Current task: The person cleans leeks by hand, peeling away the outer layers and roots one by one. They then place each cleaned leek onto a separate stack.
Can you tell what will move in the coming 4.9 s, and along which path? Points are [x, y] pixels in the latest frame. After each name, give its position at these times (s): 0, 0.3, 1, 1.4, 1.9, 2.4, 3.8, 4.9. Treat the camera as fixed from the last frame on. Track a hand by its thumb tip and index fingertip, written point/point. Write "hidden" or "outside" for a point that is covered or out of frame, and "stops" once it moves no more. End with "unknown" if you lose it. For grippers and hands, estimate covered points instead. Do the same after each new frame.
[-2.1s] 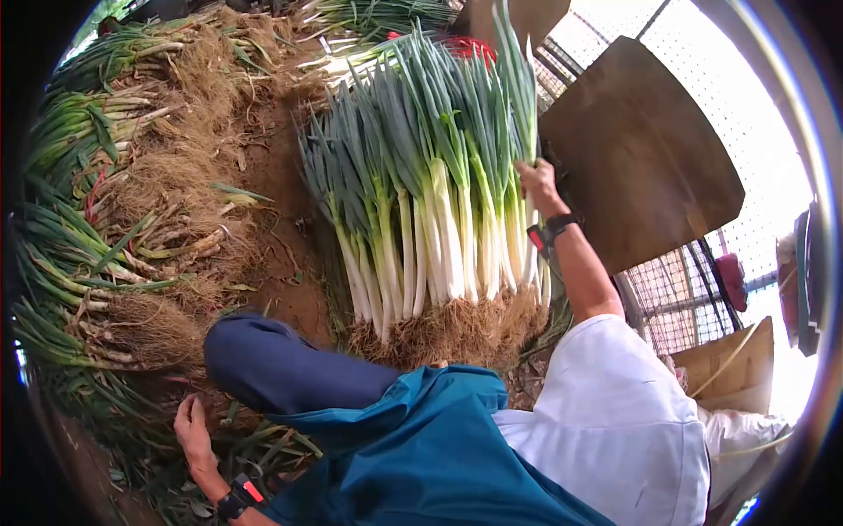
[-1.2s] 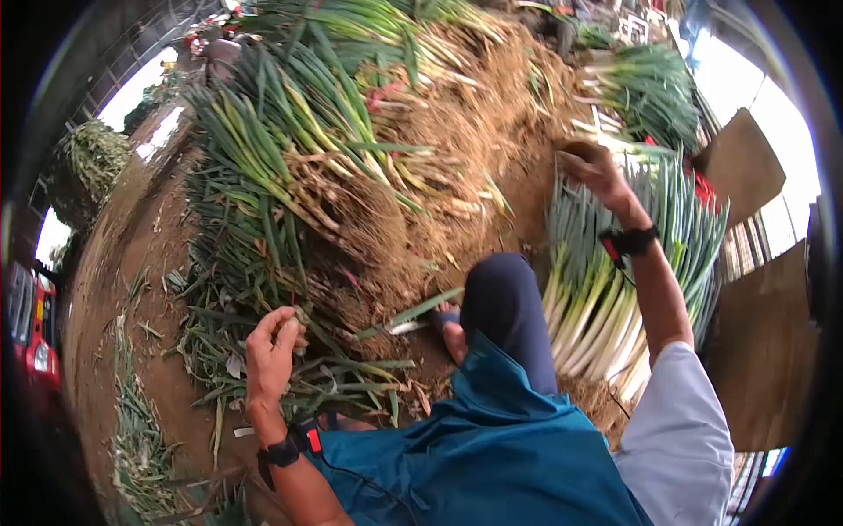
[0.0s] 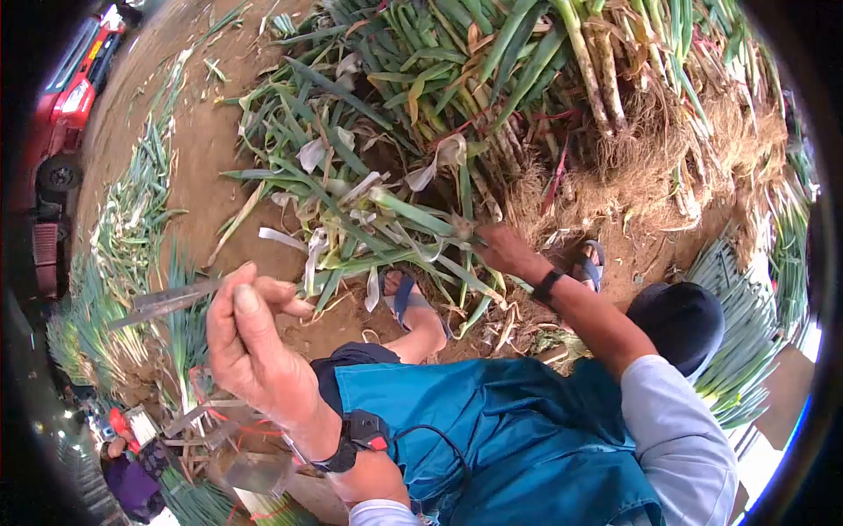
bunch of loose leek leaf scraps: [428, 230] [445, 241] [327, 293] [349, 231] [422, 283] hidden hidden hidden
left hand: [244, 294]/[247, 266] [278, 295]/[272, 274] [252, 309]/[252, 290] [258, 338]/[255, 320] [355, 350]/[343, 326] [693, 386]/[683, 352] [553, 269]/[532, 252] [537, 277]/[516, 264]
right hand: [475, 252]/[480, 235] [452, 294]/[464, 252] [465, 287]/[466, 283] [406, 232]/[386, 213] [666, 293]/[652, 274] [676, 271]/[673, 258] unknown

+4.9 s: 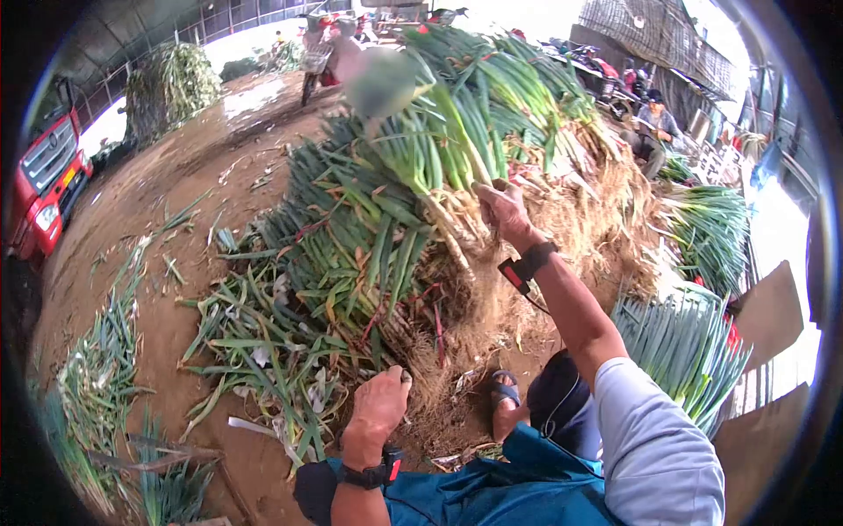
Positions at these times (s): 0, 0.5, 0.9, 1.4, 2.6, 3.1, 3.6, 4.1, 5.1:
long leek with fanned green leaves: [477, 164] [518, 213] [554, 186] [474, 188] [387, 308] [425, 313] [477, 298] [515, 244] [445, 254]
left hand: [409, 382]/[397, 381] [466, 290]/[458, 305] [458, 296]/[451, 301] [484, 228]/[473, 221] [394, 336]/[395, 331] [406, 339]/[393, 333] [385, 352]/[377, 358] [446, 363]/[427, 347] [442, 382]/[446, 374]
right hand: [477, 189]/[476, 192] [496, 245]/[494, 246] [537, 223]/[535, 221] [467, 301]/[475, 273] [461, 355]/[452, 348] [416, 319]/[405, 292] [464, 279]/[449, 271] [507, 207]/[496, 209] [473, 293]/[446, 288]

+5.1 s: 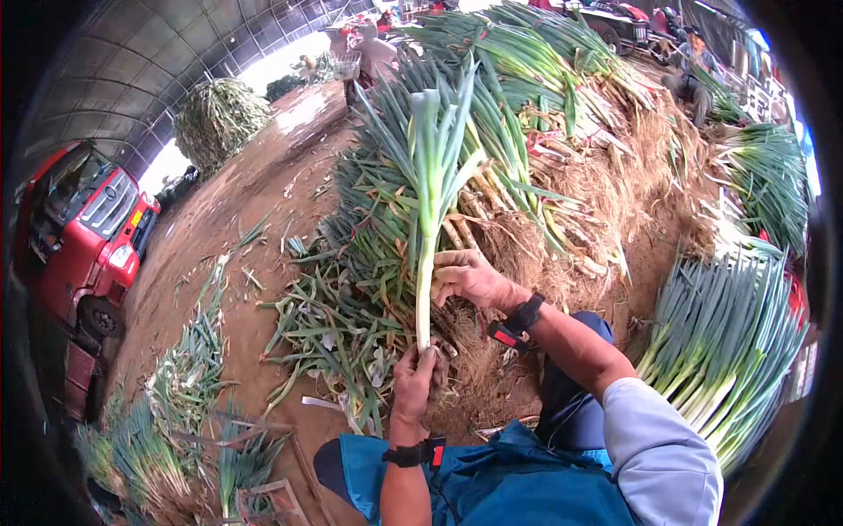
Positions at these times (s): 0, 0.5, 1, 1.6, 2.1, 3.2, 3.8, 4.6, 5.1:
long leek with fanned green leaves: [428, 239] [434, 263] [433, 233] [445, 250] [466, 262] [482, 254] [489, 260] [468, 258] [502, 237]
outer leek leaf with yellowed tip: [461, 178] [478, 166] [340, 296] hidden hidden hidden hidden hidden hidden
left hand: [430, 349]/[438, 343] [438, 360]/[457, 355] [429, 338]/[446, 338] [448, 343]/[446, 338] [462, 356]/[443, 338] [478, 353]/[470, 338] [475, 364]/[463, 342] [473, 346]/[466, 338] [475, 329]/[465, 324]
right hand: [439, 271]/[422, 269] [444, 259]/[439, 271] [432, 301]/[437, 290] [439, 263]/[445, 248] [465, 253]/[469, 247] [473, 258]/[470, 265] [479, 280]/[474, 271] [465, 250]/[446, 254] [479, 240]/[482, 251]

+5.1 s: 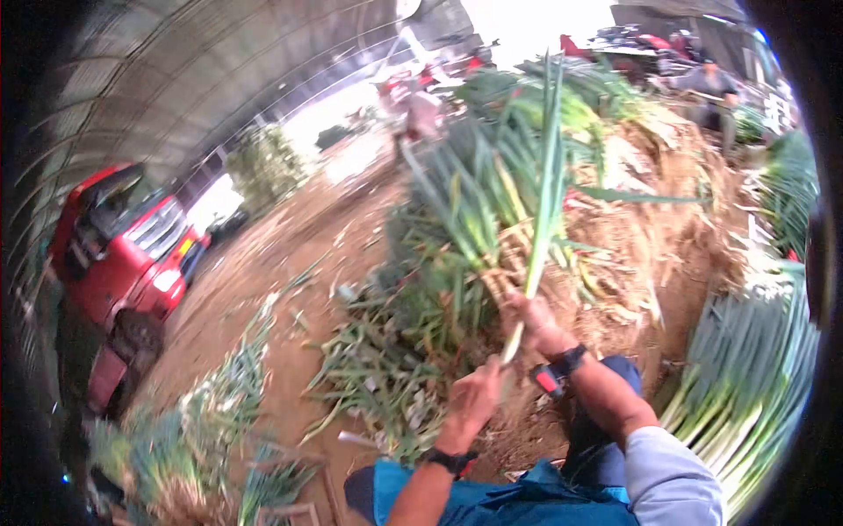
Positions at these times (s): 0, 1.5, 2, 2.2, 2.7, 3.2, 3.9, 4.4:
long leek with fanned green leaves: [531, 289] [537, 290] [593, 261] [590, 265] [544, 288] [594, 262] [610, 256] [554, 279]
strip of white leek skin: hidden [513, 387] [479, 374] [460, 376] [470, 380] [517, 365] [384, 376] hidden
left hand: [505, 370]/[497, 367] [521, 377]/[517, 369] [434, 410]/[433, 411] [417, 418]/[415, 416] [506, 366]/[498, 360] [518, 376]/[507, 377] [377, 398]/[361, 381] [497, 378]/[482, 365]
right hand: [510, 292]/[513, 302] [531, 271]/[519, 277] [590, 233]/[581, 238] [591, 236]/[583, 242] [533, 264]/[528, 270] [591, 237]/[586, 247] [610, 239]/[604, 241] [537, 272]/[535, 279]

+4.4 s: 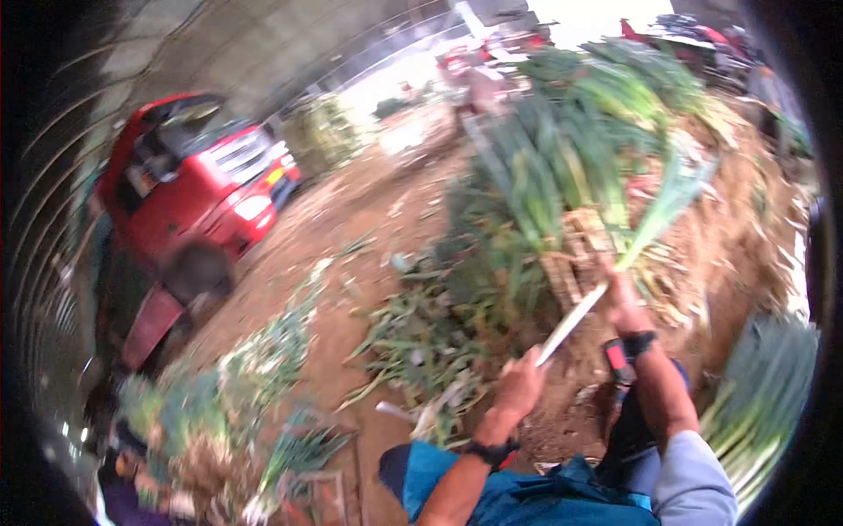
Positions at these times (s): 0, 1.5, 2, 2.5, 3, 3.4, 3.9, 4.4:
long leek with fanned green leaves: [619, 270] [599, 267] [581, 303] [611, 284] [619, 265] [587, 263] [560, 269] [668, 241]
left hand: [551, 366]/[537, 351] [546, 402]/[539, 401] [572, 356]/[557, 339] [557, 380]/[549, 370] [552, 400]/[549, 385] [563, 362]/[549, 341] [547, 376]/[540, 372] [563, 378]/[563, 369]
right hand: [603, 260]/[601, 267] [578, 267]/[575, 258] [561, 293]/[564, 292] [603, 261]/[597, 262] [601, 262]/[596, 263] [558, 287]/[558, 291] [542, 325]/[539, 308] [651, 248]/[648, 248]

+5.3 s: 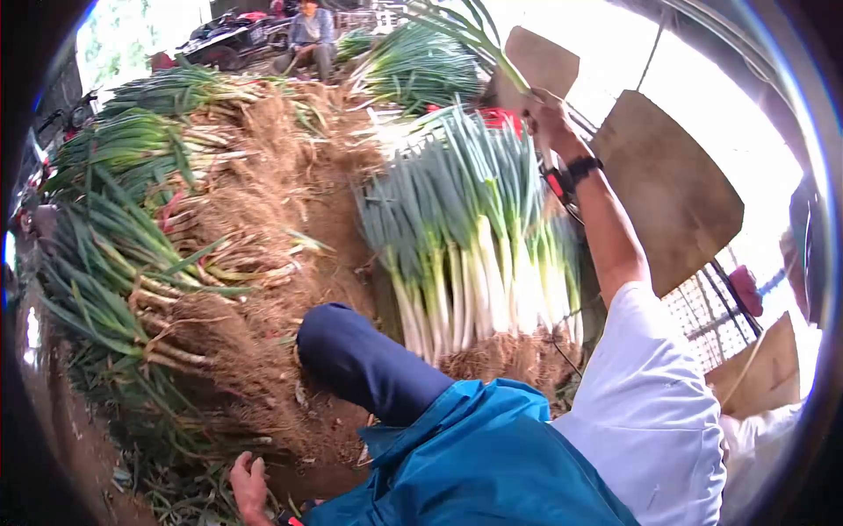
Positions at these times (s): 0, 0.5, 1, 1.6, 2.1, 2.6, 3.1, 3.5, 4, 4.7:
long leek with fanned green leaves: [529, 97] [543, 260] hidden hidden hidden hidden hidden hidden hidden hidden
unpeeled leek with brownish stalk: hidden hidden hidden [124, 368] [124, 368] [131, 350] [131, 365] [147, 352] [142, 361] [149, 308]
left hand: [253, 460]/[244, 452] [260, 471]/[254, 467] [273, 477]/[267, 475] [236, 523]/[230, 514] outside outside/[218, 525] [211, 508]/[211, 501] [216, 517]/[213, 511] [219, 521]/[215, 516] [244, 516]/[249, 516]
right hand: [520, 98]/[516, 97] [541, 258]/[540, 259] [534, 278]/[528, 276] [342, 193]/[339, 183] [185, 373]/[181, 366] [187, 388]/[180, 381] [191, 372]/[192, 370] [191, 380]/[188, 376] [206, 379]/[200, 373] [169, 309]/[163, 311]

